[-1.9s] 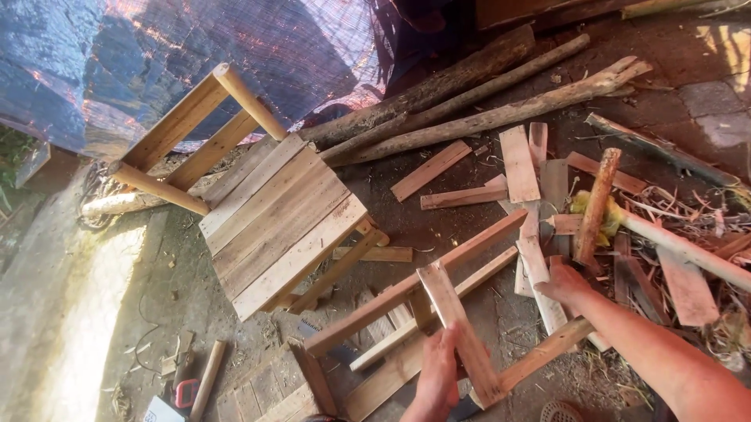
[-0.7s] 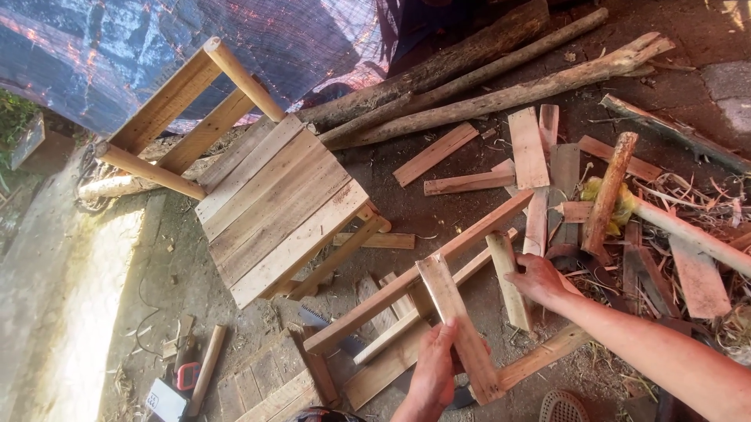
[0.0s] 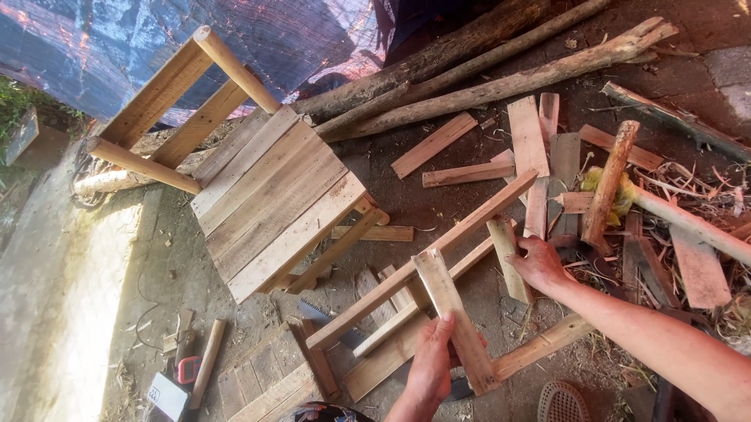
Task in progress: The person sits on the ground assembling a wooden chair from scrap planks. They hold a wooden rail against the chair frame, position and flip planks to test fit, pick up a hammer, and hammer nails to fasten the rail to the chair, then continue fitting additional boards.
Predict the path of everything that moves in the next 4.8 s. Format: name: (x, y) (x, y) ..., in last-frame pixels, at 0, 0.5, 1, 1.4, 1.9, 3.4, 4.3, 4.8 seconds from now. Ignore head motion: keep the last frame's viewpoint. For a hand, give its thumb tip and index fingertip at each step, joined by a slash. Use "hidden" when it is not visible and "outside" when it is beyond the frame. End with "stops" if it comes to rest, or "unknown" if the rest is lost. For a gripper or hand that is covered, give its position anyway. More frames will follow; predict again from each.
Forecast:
short pale wooden plank: (509, 260) (505, 250) (512, 245) (522, 245) (574, 189) (540, 197) (636, 204) (694, 215)
right hand: (510, 259)/(511, 245) (511, 252)/(509, 236) (511, 250)/(512, 245) (514, 250)/(522, 248) (558, 204)/(563, 193) (540, 215)/(544, 205) (639, 225)/(644, 218) (626, 214)/(652, 214)

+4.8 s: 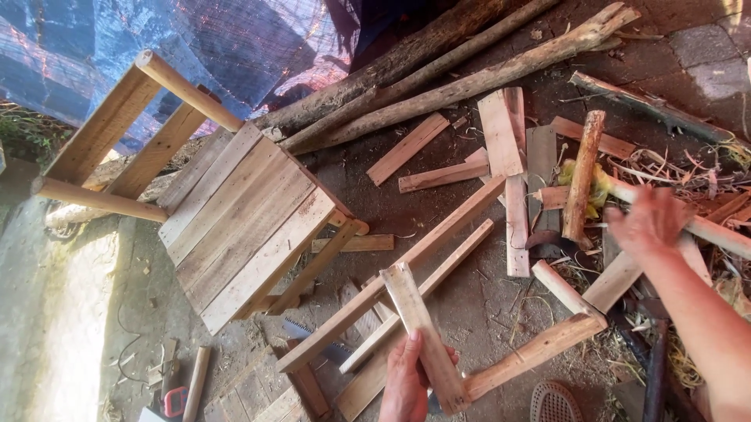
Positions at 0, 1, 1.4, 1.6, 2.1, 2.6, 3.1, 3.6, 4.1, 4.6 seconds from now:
short pale wooden plank: (618, 275) (618, 275) (618, 275) (618, 275) (618, 275) (618, 276) (489, 302) (495, 272) (503, 269) (497, 261)
short orange-brown log: (583, 176) (656, 246) (636, 258) (650, 264) (658, 254) (667, 286) stops
right hand: (612, 207)/(638, 204) (616, 258)/(632, 266) (604, 270)/(626, 269) (630, 281)/(652, 266) (602, 264)/(627, 234) (616, 256)/(682, 232) (562, 218)/(574, 196) (502, 259)/(507, 253) (506, 263)/(512, 259) (499, 259)/(500, 245)

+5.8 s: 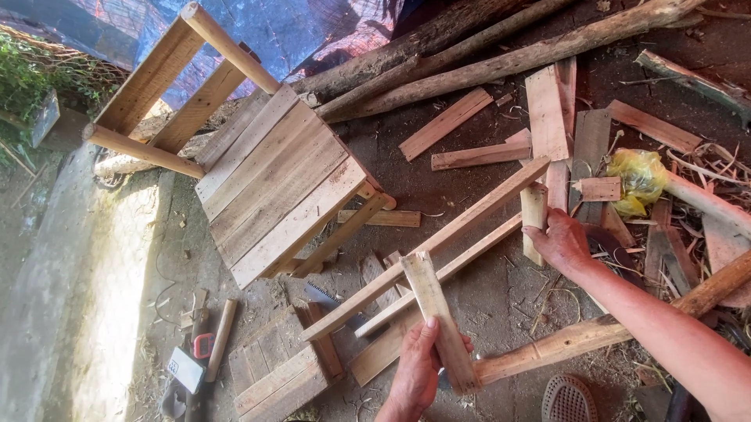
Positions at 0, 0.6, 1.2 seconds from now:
right hand: (529, 231)/(536, 219) (530, 227)/(537, 214) (587, 234)/(586, 223)

